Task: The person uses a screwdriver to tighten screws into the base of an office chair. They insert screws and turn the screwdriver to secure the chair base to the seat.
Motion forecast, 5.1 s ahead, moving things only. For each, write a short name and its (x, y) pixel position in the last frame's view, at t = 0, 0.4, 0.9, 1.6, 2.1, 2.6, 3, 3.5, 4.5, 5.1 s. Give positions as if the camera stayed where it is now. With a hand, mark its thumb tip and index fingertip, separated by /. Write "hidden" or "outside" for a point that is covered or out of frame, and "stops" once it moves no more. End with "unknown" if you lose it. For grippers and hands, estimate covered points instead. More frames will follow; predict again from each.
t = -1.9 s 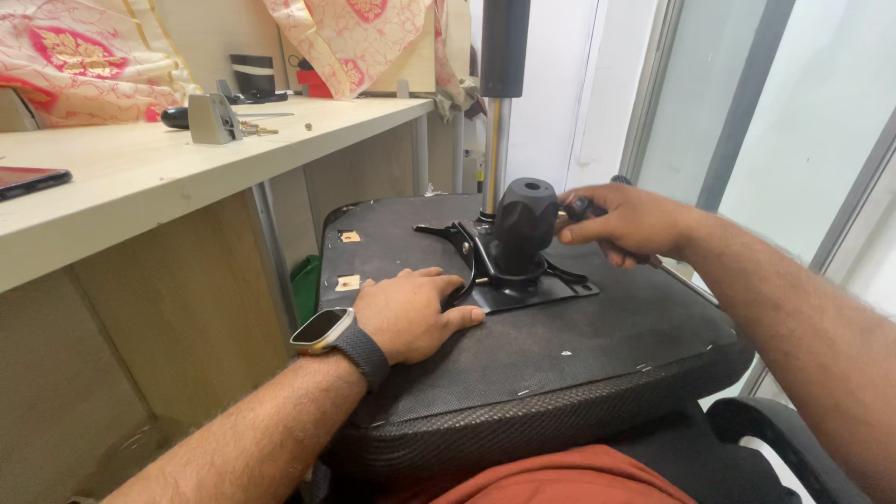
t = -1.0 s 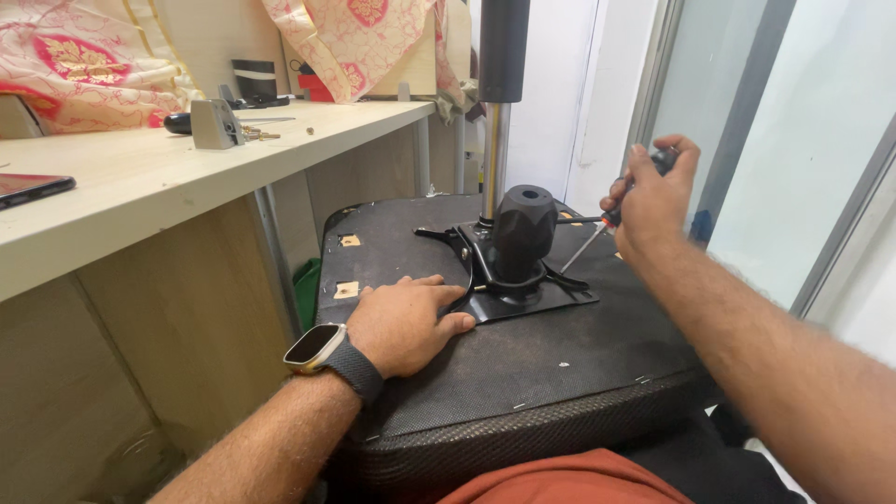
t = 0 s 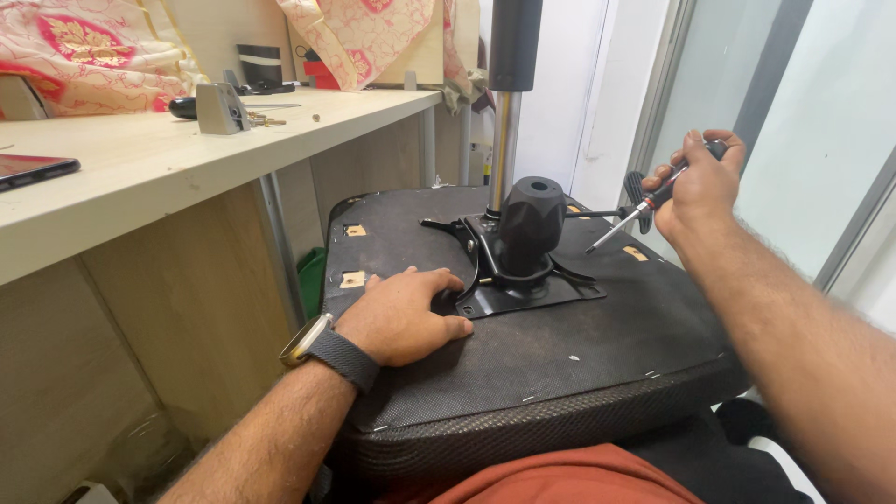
red and black screwdriver: (652, 202) (623, 207) (641, 198) (636, 207) (623, 252) (625, 290) (626, 284) (626, 290) (628, 280) (633, 286)
small brass screw: hidden hidden hidden hidden hidden hidden hidden hidden (451, 193) (462, 294)
left hand: (466, 329)/(456, 288) (466, 329)/(459, 290) (469, 329)/(463, 286) (468, 325)/(460, 287) (458, 295)/(444, 260) (363, 136)/(345, 123) (348, 161)/(321, 136) (299, 107)/(274, 102) (441, 184)/(447, 178) (477, 278)/(464, 275)
right hand: (694, 138)/(707, 135) (645, 152)/(666, 145) (667, 147)/(692, 141) (676, 148)/(691, 141) (638, 209)/(661, 182) (626, 242)/(632, 219) (628, 234)/(634, 216) (630, 239)/(636, 221) (632, 230)/(634, 212) (638, 234)/(643, 214)

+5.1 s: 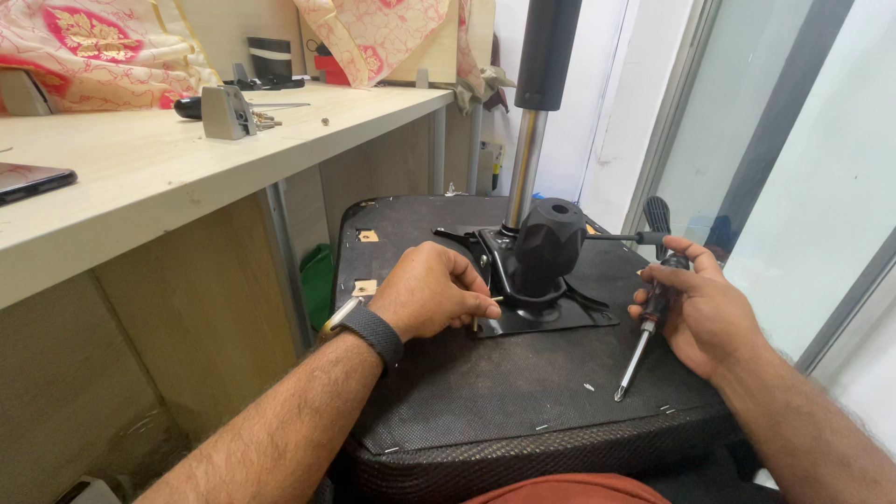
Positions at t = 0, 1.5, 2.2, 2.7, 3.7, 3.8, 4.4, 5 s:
red and black screwdriver: (651, 318) (641, 278) (526, 222) (522, 223) (487, 217) (487, 218) (490, 218) (502, 204)
left hand: (492, 308)/(479, 303) (504, 327)/(490, 312) (498, 337)/(492, 316) (498, 342)/(494, 316) (499, 338)/(494, 318) (497, 338)/(492, 318) (491, 329)/(490, 318) (526, 222)/(509, 178)
right hand: (659, 266)/(665, 243) (647, 198)/(654, 159) (535, 138)/(544, 98) (532, 142)/(542, 100) (477, 165)/(475, 100) (464, 175)/(467, 103) (492, 158)/(483, 95) (477, 178)/(507, 93)

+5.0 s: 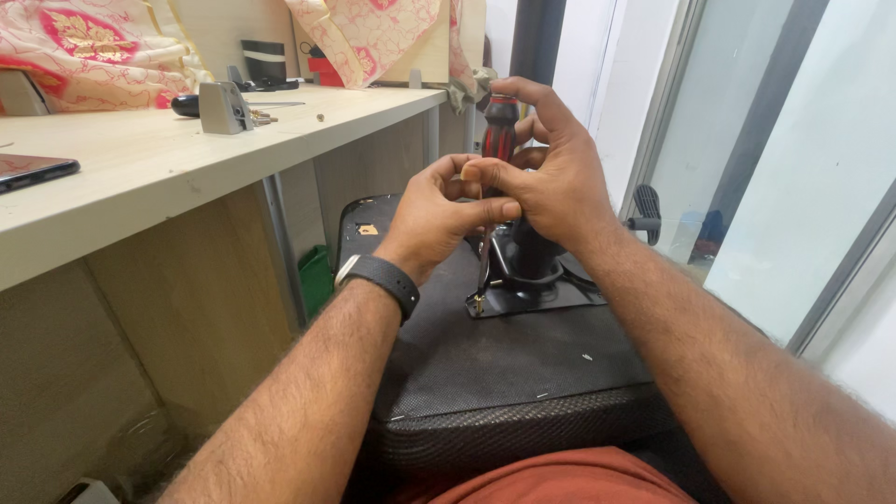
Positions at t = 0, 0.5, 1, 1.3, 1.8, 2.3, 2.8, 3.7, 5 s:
left hand: (515, 210)/(498, 170) (487, 211)/(494, 199) (497, 209)/(500, 207) (490, 205)/(502, 213) (487, 203)/(500, 206) (478, 202)/(500, 213) (488, 203)/(502, 207) (498, 217)/(500, 216) (492, 218)/(506, 217)
right hand: (467, 168)/(492, 87) (488, 144)/(472, 91) (464, 176)/(464, 107) (482, 153)/(479, 73) (475, 167)/(477, 90) (489, 145)/(479, 84) (480, 167)/(478, 103) (479, 184)/(483, 112) (490, 163)/(495, 83)

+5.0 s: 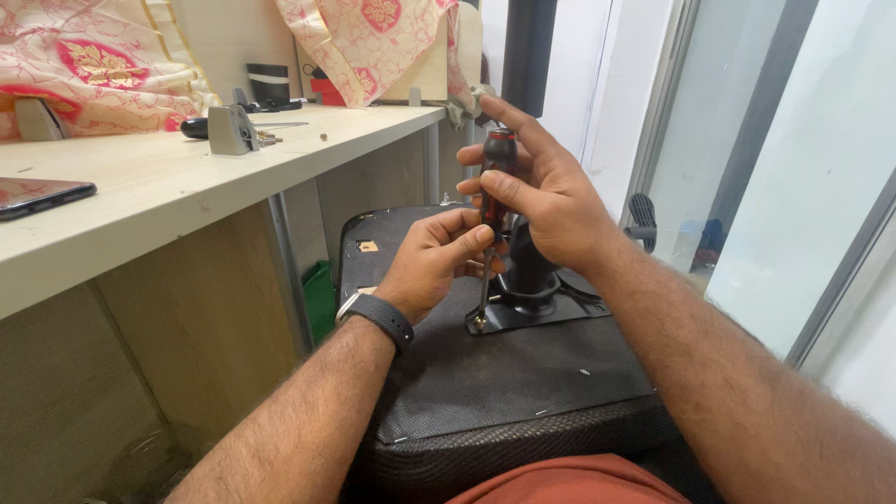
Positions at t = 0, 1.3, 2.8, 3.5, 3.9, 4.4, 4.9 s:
right hand: (483, 178)/(486, 101) (471, 185)/(466, 121) (503, 155)/(490, 103) (466, 179)/(475, 121) (491, 168)/(488, 108) (462, 195)/(485, 126) (472, 177)/(477, 114)

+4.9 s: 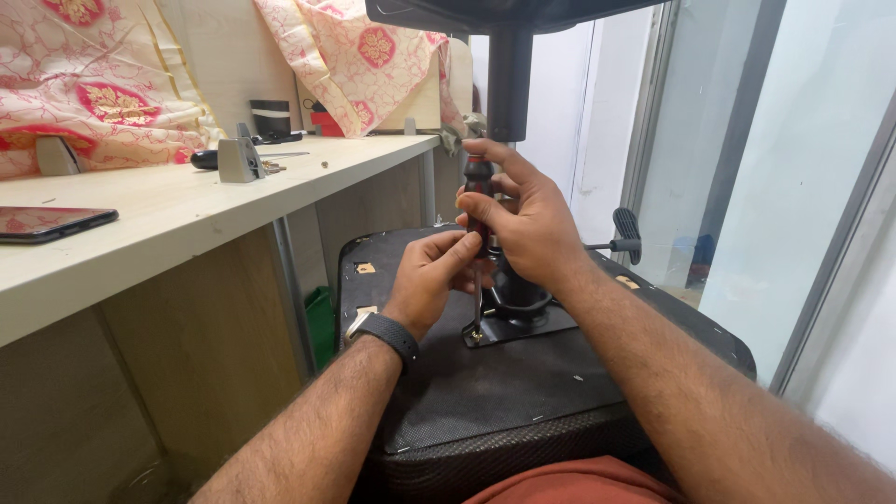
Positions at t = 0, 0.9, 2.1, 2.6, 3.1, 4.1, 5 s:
left hand: (474, 238)/(489, 246) (484, 247)/(482, 240) (469, 237)/(486, 246) (482, 251)/(485, 251) (468, 238)/(489, 241) (485, 257)/(480, 246) (482, 253)/(481, 251)
right hand: (464, 200)/(466, 142) (462, 204)/(468, 145) (480, 188)/(473, 131) (455, 213)/(468, 155) (469, 204)/(472, 147) (454, 216)/(465, 155) (456, 213)/(469, 155)

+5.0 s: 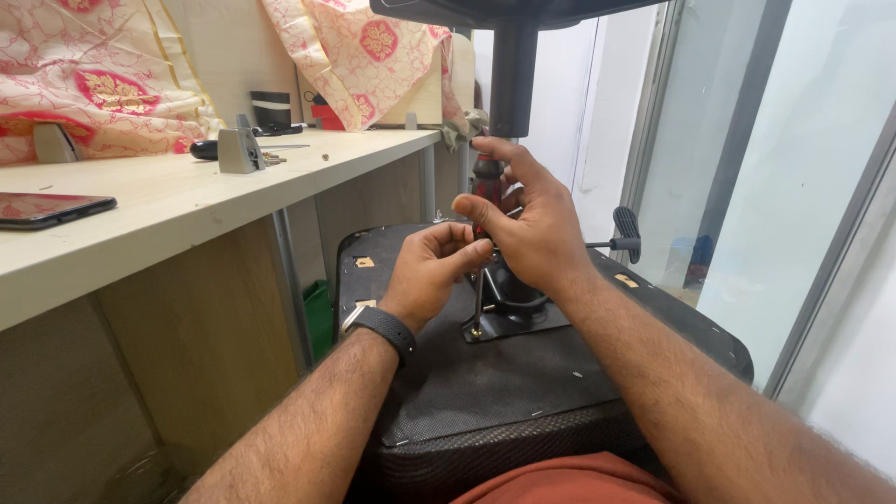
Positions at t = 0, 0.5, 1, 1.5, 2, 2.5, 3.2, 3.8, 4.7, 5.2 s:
left hand: (487, 244)/(485, 243) (480, 242)/(488, 236) (476, 239)/(493, 243) (486, 246)/(488, 250) (481, 241)/(482, 223) (467, 225)/(490, 237) (479, 231)/(499, 230) (479, 234)/(490, 235) (478, 234)/(495, 231) (492, 250)/(486, 227)
right hand: (463, 202)/(477, 144) (473, 201)/(482, 139) (480, 191)/(487, 124) (462, 204)/(475, 143) (469, 204)/(473, 140) (484, 186)/(476, 128) (487, 184)/(484, 129) (487, 178)/(493, 123) (495, 178)/(486, 127) (473, 207)/(477, 146)

